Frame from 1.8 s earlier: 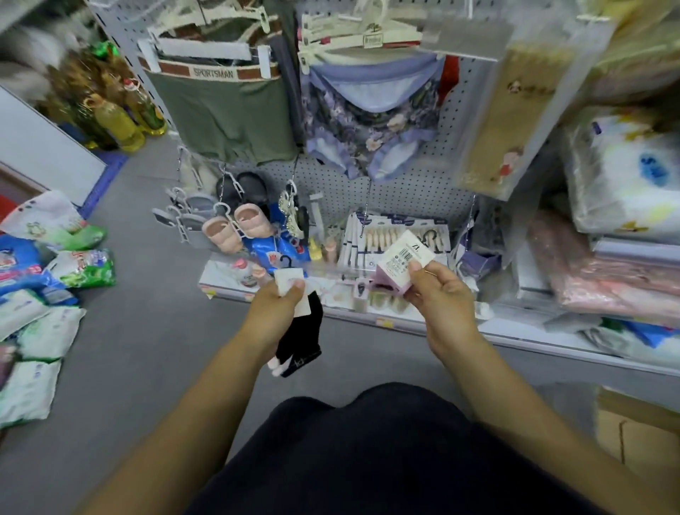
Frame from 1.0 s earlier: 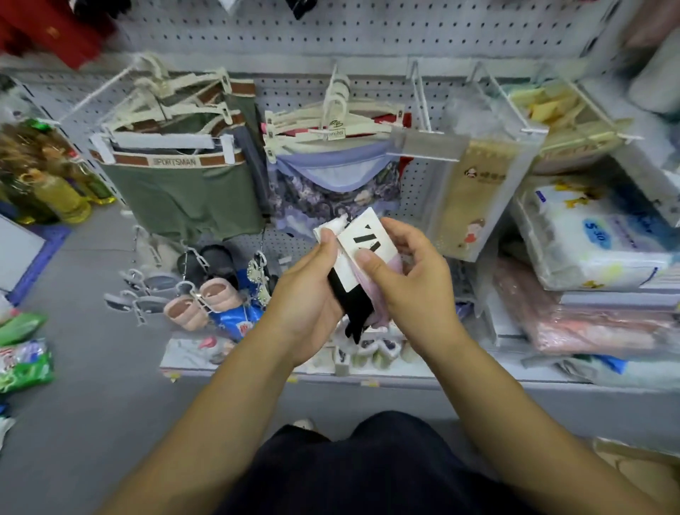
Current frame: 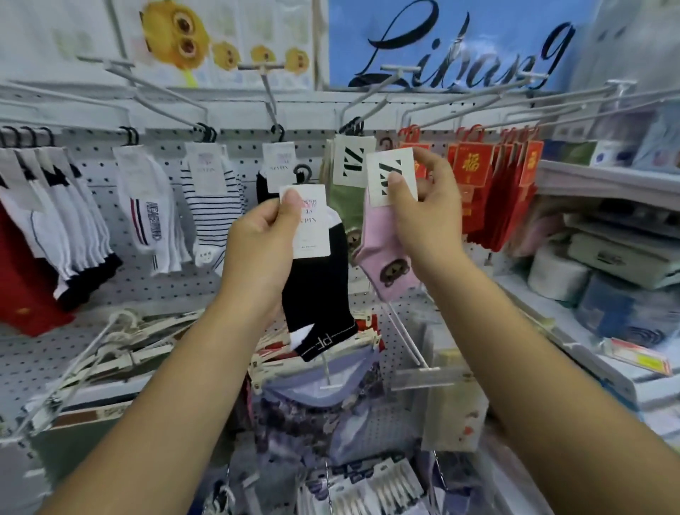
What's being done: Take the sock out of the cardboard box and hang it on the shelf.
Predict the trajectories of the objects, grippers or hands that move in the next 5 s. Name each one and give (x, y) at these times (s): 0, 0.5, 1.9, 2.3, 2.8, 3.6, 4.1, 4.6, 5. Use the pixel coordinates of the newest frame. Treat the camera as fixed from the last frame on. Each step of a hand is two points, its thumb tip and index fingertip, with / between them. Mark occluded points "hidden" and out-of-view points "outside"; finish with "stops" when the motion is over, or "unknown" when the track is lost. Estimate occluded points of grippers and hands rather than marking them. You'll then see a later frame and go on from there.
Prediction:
black ankle socks with white tag: (317, 276) (318, 258) (306, 207) (308, 194) (295, 209) (282, 201) stops
pink bear socks with white tag: (387, 228) (364, 209) (367, 190) (367, 190) (349, 203) (347, 204) (357, 206) (359, 206) (363, 202)
left hand: (298, 192)/(318, 204) (293, 183)/(319, 193) (282, 114)/(282, 116) (263, 162)/(253, 150) (293, 162)/(265, 134) (330, 226)/(333, 232) (340, 223)/(340, 231) (340, 227)/(342, 228) (344, 218)/(305, 203)
right hand: (394, 175)/(411, 150) (367, 165)/(380, 138) (287, 158)/(286, 137) (352, 179)/(364, 165) (348, 143)/(368, 130) (382, 229)/(368, 238) (391, 224)/(371, 233) (389, 241)/(379, 240) (400, 210)/(386, 212)

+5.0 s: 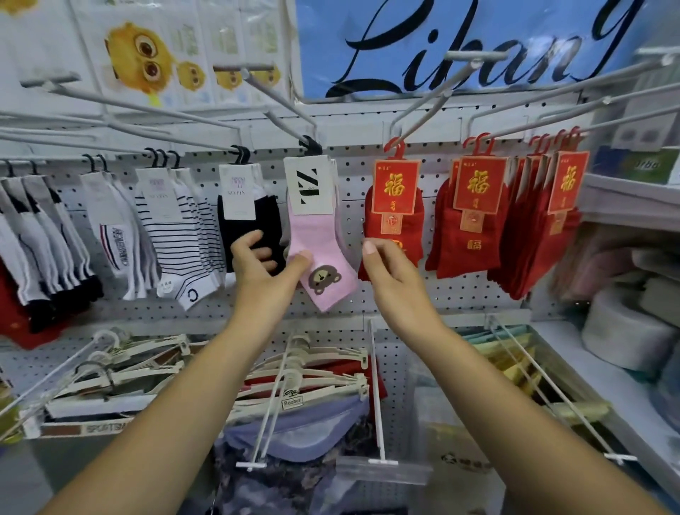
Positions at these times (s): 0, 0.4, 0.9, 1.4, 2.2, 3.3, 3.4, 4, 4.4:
pink bear socks with white tag: (318, 234) (322, 233) (346, 229) (350, 228) (314, 234) (306, 230) stops
bunch of green and pink socks: (317, 249) (315, 246) (314, 244) (313, 237) (288, 216) (326, 216) stops
left hand: (303, 250)/(262, 231) (315, 249)/(300, 236) (297, 248)/(290, 241) (296, 248)/(295, 255) (307, 254)/(283, 223) (380, 256)/(363, 212) (405, 248)/(393, 209) (419, 192)/(379, 185) (388, 209)/(382, 202)
right hand: (368, 244)/(356, 245) (326, 257)/(334, 240) (344, 255)/(340, 254) (344, 253)/(338, 252) (391, 256)/(406, 227) (510, 204)/(526, 179) (553, 191)/(589, 170) (518, 163)/(547, 169) (502, 180)/(536, 163)

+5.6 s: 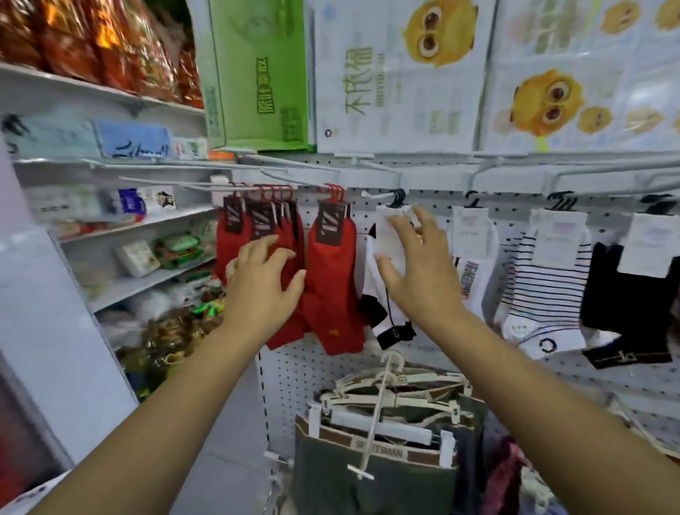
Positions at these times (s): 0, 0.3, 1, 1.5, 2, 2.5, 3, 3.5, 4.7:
red socks with brown tag: (333, 276) (333, 276) (324, 277) (320, 280) (330, 275) (350, 273) (341, 273) (311, 271) (316, 274)
left hand: (302, 275)/(291, 260) (271, 256)/(249, 232) (258, 212)/(259, 215) (301, 228)/(301, 220) (321, 187)/(321, 188) (327, 186)/(329, 186) (327, 187)/(325, 188) (285, 235)/(294, 219) (250, 263)/(250, 226)
right hand: (380, 254)/(392, 218) (382, 244)/(393, 218) (327, 208)/(339, 203) (336, 212)/(339, 203) (336, 211)/(335, 201) (342, 205)/(341, 196) (337, 207)/(344, 202) (330, 217)/(343, 201) (286, 264)/(293, 232)

